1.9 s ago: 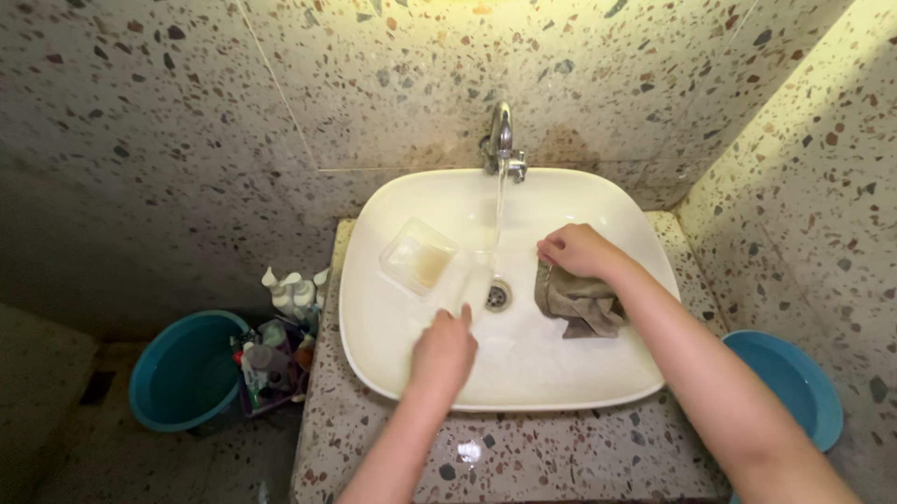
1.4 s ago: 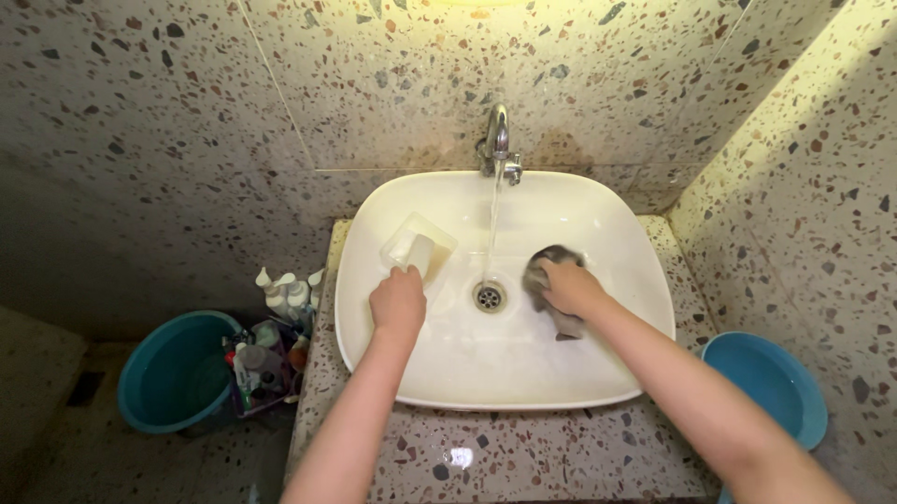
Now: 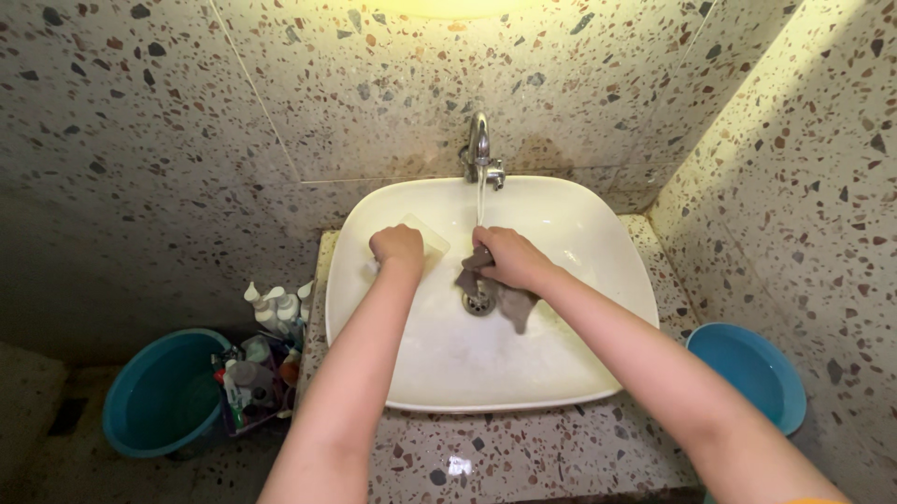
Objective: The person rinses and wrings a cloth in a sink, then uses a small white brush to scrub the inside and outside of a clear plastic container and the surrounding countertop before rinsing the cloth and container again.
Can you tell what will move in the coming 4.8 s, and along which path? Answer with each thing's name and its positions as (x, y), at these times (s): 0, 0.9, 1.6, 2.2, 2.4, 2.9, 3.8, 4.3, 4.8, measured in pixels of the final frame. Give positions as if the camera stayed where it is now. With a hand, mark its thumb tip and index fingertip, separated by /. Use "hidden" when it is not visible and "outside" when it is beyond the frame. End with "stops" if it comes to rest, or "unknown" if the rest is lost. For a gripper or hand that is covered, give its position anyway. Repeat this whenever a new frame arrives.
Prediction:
gray-brown cloth: (499, 290) (514, 293) (518, 276) (533, 280) (530, 293) (520, 283) (504, 263) (528, 230) (510, 271)
small white scrub brush: (392, 262) (409, 284) stops
left hand: (404, 245)/(406, 246) (506, 234)/(506, 232) (511, 263)/(502, 252) (489, 244)/(487, 237) (508, 241)/(508, 230) (494, 237)/(478, 236) (491, 218)/(470, 205) (484, 242)/(477, 247) (477, 200)/(479, 206)
right hand: (479, 270)/(479, 246) (524, 275)/(523, 238) (524, 212)/(522, 203) (569, 257)/(559, 237) (514, 276)/(518, 241) (508, 227)/(501, 219) (495, 196)/(493, 201) (556, 153)/(551, 126) (512, 209)/(513, 198)

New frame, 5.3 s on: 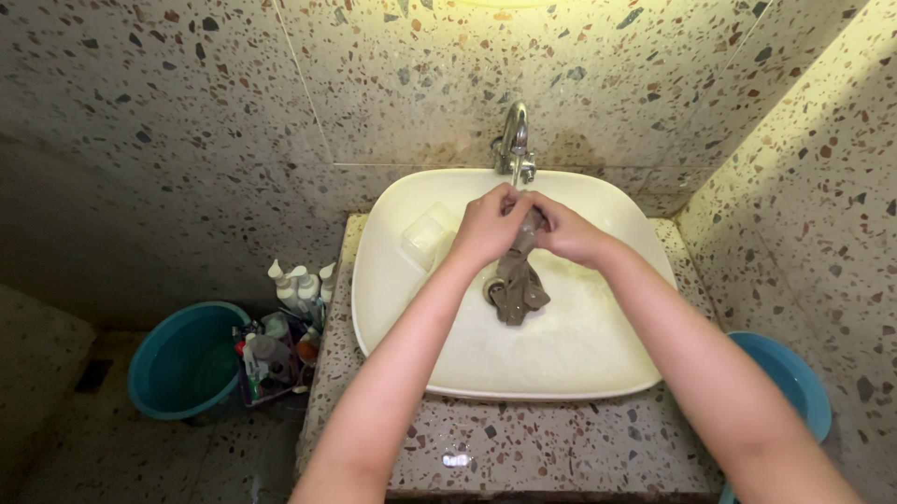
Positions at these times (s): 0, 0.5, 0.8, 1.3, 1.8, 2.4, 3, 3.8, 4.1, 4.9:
gray-brown cloth: (519, 273) (535, 237) (538, 202) (556, 231) (536, 241) (519, 283) (536, 281) (538, 292) (538, 295) (512, 262)
left hand: (529, 197)/(519, 202) (539, 201)/(514, 170) (551, 238)/(527, 199) (526, 248)/(519, 211) (546, 251)/(536, 208) (487, 233)/(554, 280) (536, 310)/(522, 310) (518, 276)/(519, 268) (509, 270)/(516, 260) (491, 230)/(542, 261)
right hand: (521, 240)/(509, 205) (548, 192)/(544, 172) (574, 145)/(555, 128) (628, 216)/(634, 215) (509, 271)/(541, 234) (534, 252)/(540, 246) (550, 274)/(549, 268) (524, 309)/(545, 311) (533, 315)/(532, 314) (534, 224)/(535, 209)

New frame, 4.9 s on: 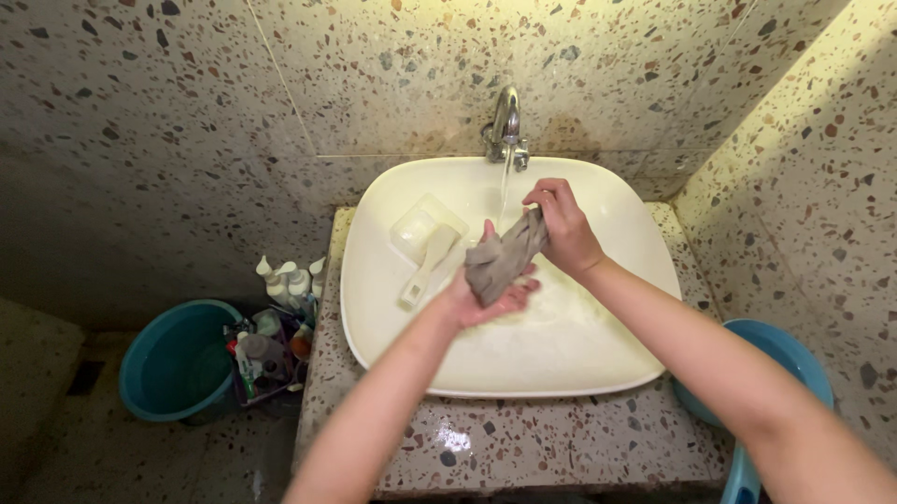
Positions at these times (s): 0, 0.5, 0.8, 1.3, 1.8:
gray-brown cloth: (506, 256) (532, 265) (525, 255) (525, 276) (534, 289)
left hand: (483, 223)/(538, 254) (541, 270)/(563, 262) (514, 281)/(506, 266) (510, 254)/(515, 244) (534, 250)/(538, 246)
right hand: (528, 215)/(529, 200) (549, 226)/(529, 212) (541, 263)/(537, 252) (508, 294)/(534, 305) (516, 312)/(522, 314)

